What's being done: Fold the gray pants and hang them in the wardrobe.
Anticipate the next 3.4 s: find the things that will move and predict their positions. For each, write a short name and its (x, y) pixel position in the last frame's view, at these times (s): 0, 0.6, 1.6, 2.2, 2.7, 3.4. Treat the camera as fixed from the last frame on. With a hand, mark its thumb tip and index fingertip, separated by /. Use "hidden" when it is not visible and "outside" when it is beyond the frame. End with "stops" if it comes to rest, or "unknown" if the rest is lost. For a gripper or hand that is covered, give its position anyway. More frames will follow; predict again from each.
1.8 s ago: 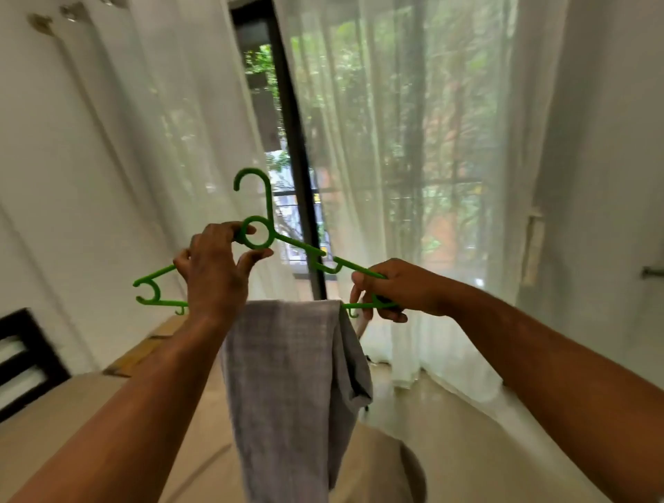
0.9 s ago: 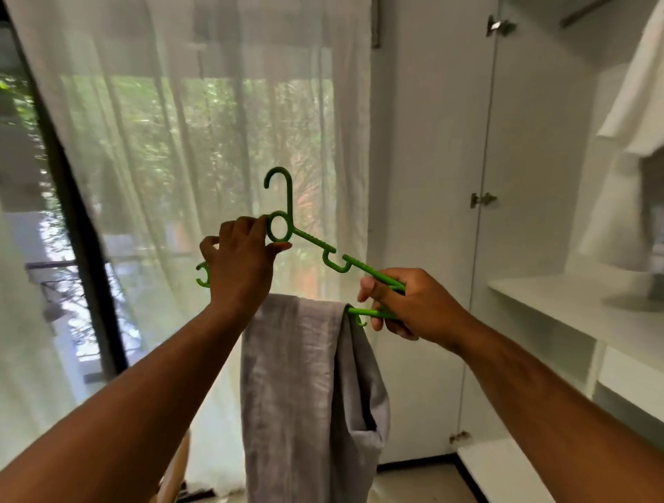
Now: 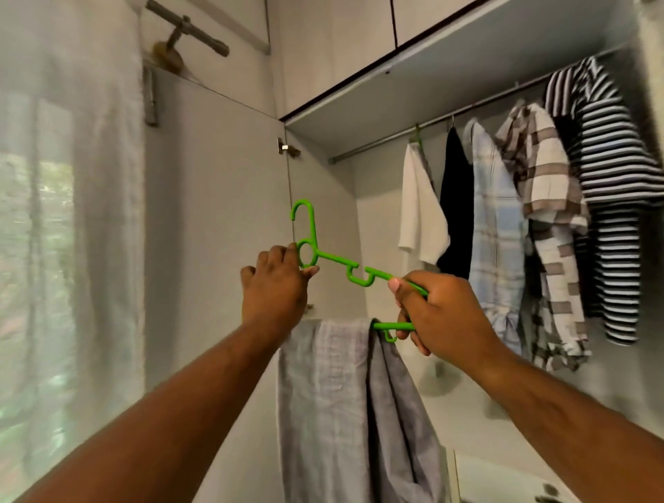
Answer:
green plastic hanger: (330, 270) (338, 224) (380, 161) (390, 149) (390, 157) (374, 168)
gray pants: (353, 415) (355, 316) (397, 245) (405, 228) (403, 230) (393, 229)
left hand: (313, 265)/(295, 246) (330, 239)/(315, 214) (365, 206)/(360, 186) (375, 202)/(374, 187) (377, 205)/(376, 191) (375, 205)/(370, 200)
right hand: (395, 278)/(404, 309) (359, 225)/(369, 242) (381, 162)/(387, 173) (387, 150)/(392, 150) (378, 162)/(378, 165) (353, 166)/(355, 168)

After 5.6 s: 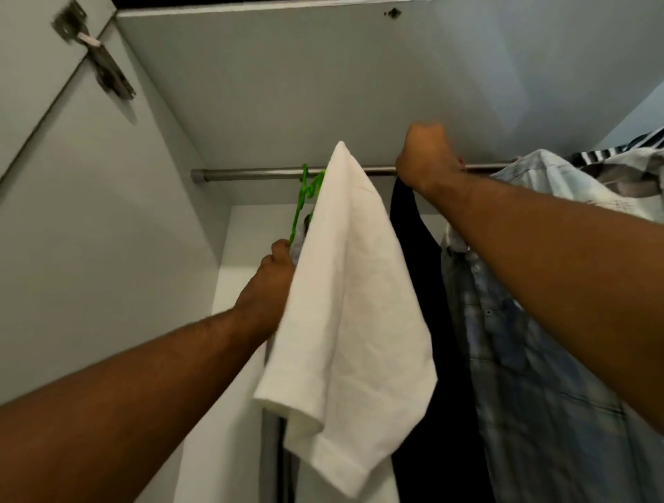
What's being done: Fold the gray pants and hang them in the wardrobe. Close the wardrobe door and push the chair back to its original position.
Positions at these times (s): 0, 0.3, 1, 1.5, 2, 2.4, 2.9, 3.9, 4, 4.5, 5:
green plastic hanger: (307, 193) (291, 193) (291, 193) (291, 193) (291, 193) (291, 193) (291, 193) hidden hidden hidden hidden
gray pants: (276, 441) (287, 379) (287, 379) (287, 379) (287, 379) (287, 379) (287, 379) hidden hidden hidden hidden
black garment: (441, 363) (417, 335) (445, 401) stops
light wood wardrobe door: (31, 67) (31, 67) (31, 67) (31, 67) hidden hidden hidden hidden hidden outside outside
left hand: (299, 272)/(283, 244) (268, 292)/(247, 242) outside unknown
right hand: (417, 153)/(419, 146) (404, 165)/(404, 156) (228, 52)/(233, 34) unknown

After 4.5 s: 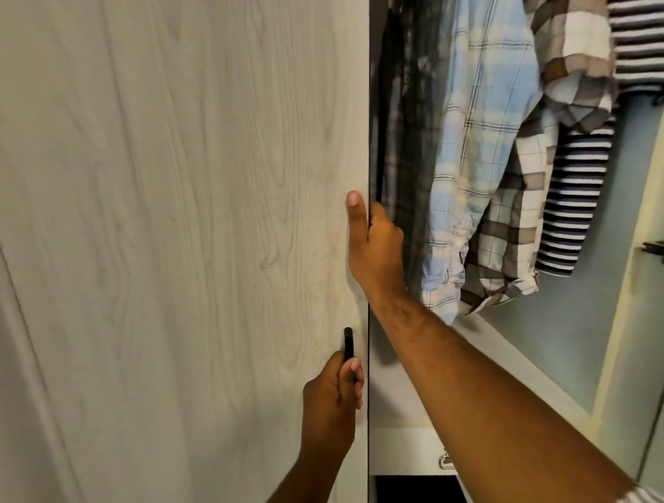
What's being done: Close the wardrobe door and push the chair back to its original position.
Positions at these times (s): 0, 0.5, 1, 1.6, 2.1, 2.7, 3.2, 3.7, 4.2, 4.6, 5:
light wood wardrobe door: (192, 249) (186, 246) (178, 180) stops
light wood wardrobe door with black label: hidden hidden hidden hidden hidden hidden hidden outside (583, 175) (583, 177) (593, 175)
left hand: (352, 356)/(363, 379) (361, 345)/(365, 371) (375, 434)/(380, 402) unknown
right hand: (352, 198)/(354, 227) (353, 199)/(349, 214) (425, 300)/(420, 294) unknown

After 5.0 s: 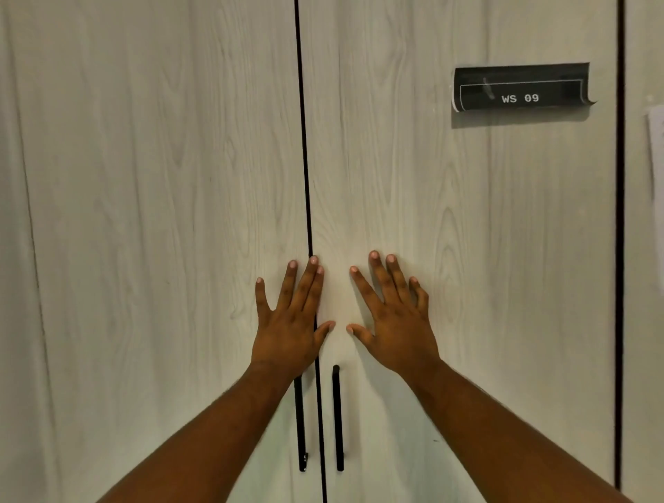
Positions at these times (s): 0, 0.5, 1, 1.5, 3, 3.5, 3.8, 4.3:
left hand: (331, 319)/(313, 271) (284, 349)/(264, 294) outside unknown
right hand: (351, 323)/(363, 268) (305, 330)/(308, 294) outside unknown

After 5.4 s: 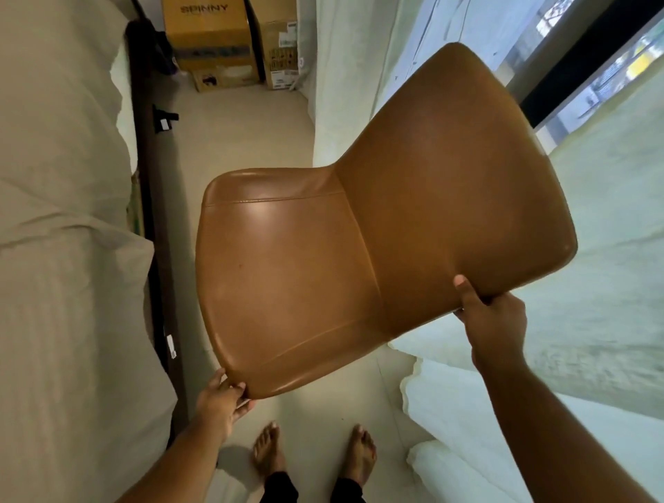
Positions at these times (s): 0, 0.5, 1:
brown leather chair: (368, 244) (391, 207) (390, 201)
left hand: (242, 391)/(227, 372) (268, 332)/(257, 312) (275, 326)/(267, 314)
right hand: (457, 274)/(463, 281) (478, 224)/(481, 233) (475, 213)/(488, 218)

